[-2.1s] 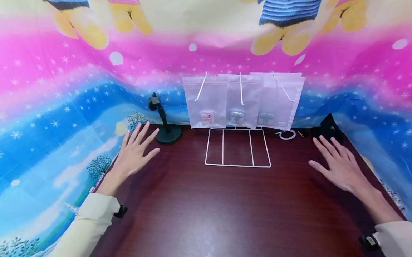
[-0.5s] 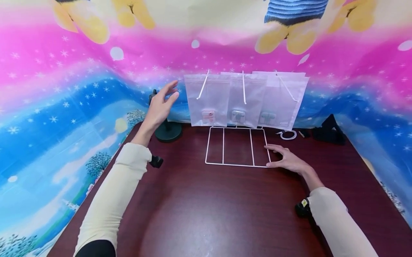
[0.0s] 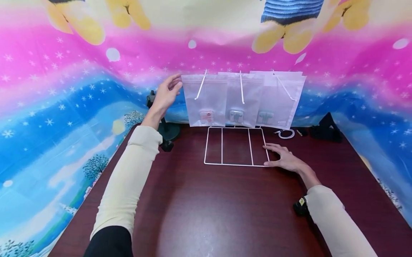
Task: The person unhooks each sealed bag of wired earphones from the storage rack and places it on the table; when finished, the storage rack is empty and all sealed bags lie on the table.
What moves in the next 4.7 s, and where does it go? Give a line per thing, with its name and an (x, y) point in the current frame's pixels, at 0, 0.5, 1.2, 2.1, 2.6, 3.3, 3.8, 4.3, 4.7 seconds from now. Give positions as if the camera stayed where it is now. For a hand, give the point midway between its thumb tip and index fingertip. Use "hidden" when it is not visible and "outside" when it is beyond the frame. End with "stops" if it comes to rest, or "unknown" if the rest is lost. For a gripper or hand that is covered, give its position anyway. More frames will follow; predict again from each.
white bag with pink earphones: (205, 101) (205, 101) (203, 113) (196, 131) (185, 153) (181, 160) (183, 166) (188, 169) (189, 170)
left hand: (178, 79) (183, 81) (180, 93) (169, 105) (155, 121) (151, 130) (161, 138) (165, 141) (164, 142)

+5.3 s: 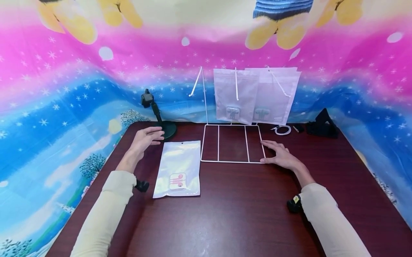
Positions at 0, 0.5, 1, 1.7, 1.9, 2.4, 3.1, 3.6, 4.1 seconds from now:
white bag with blue earphones: (236, 96) (236, 96) (236, 96) (236, 96) (236, 96) (236, 100) (235, 106) (235, 116) (236, 130)
left hand: (158, 129) (173, 108) (198, 96) (209, 82) (209, 81) (213, 86) (219, 87) (217, 98) (215, 107)

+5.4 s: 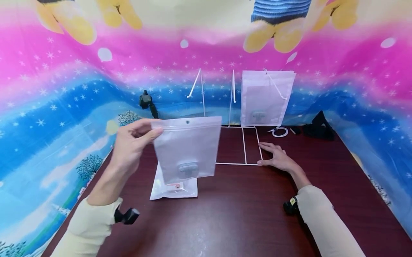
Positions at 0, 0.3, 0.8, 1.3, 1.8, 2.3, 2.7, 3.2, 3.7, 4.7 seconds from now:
white bag with blue earphones: (188, 150) (154, 154) (123, 163) (118, 166) (129, 170) (133, 172) stops
left hand: (160, 126) (124, 128) (91, 136) (91, 137) (108, 140) (116, 145) (118, 145) (121, 139) (160, 127) (197, 143)

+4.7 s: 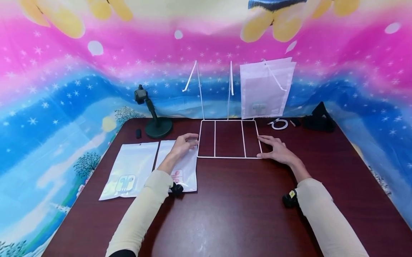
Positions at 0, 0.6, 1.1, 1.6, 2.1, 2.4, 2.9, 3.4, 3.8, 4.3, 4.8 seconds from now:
white bag with green earphones: (266, 91) (266, 91) (266, 91) (266, 91) (266, 95) (267, 97) (273, 108) (282, 122) (291, 128) (297, 144) (297, 157)
right hand: (254, 145) (255, 145) (277, 109) (288, 75) (284, 75) (285, 76) (294, 85) (305, 92) (318, 95) (316, 111) (314, 124)

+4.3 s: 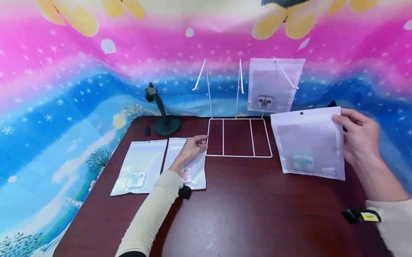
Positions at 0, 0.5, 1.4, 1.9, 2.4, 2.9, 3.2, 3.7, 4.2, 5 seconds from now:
white bag with green earphones: (310, 143) (308, 156) (301, 163) stops
white bag with black earphones: (275, 86) (275, 86) (275, 86) (275, 86) (275, 86) (275, 86) (275, 86) (275, 87) (278, 93) (281, 103)
right hand: (330, 110) (325, 123) (311, 136) (313, 135) (317, 113) (315, 85) (305, 74) (298, 69) (293, 72) (297, 78)

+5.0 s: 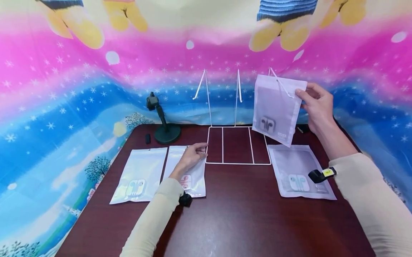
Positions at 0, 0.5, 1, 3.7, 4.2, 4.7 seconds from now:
white bag with black earphones: (277, 110) (286, 117) (292, 124) (352, 169) (349, 171) (345, 172)
right hand: (292, 87) (303, 91) (310, 93) (364, 138) unknown

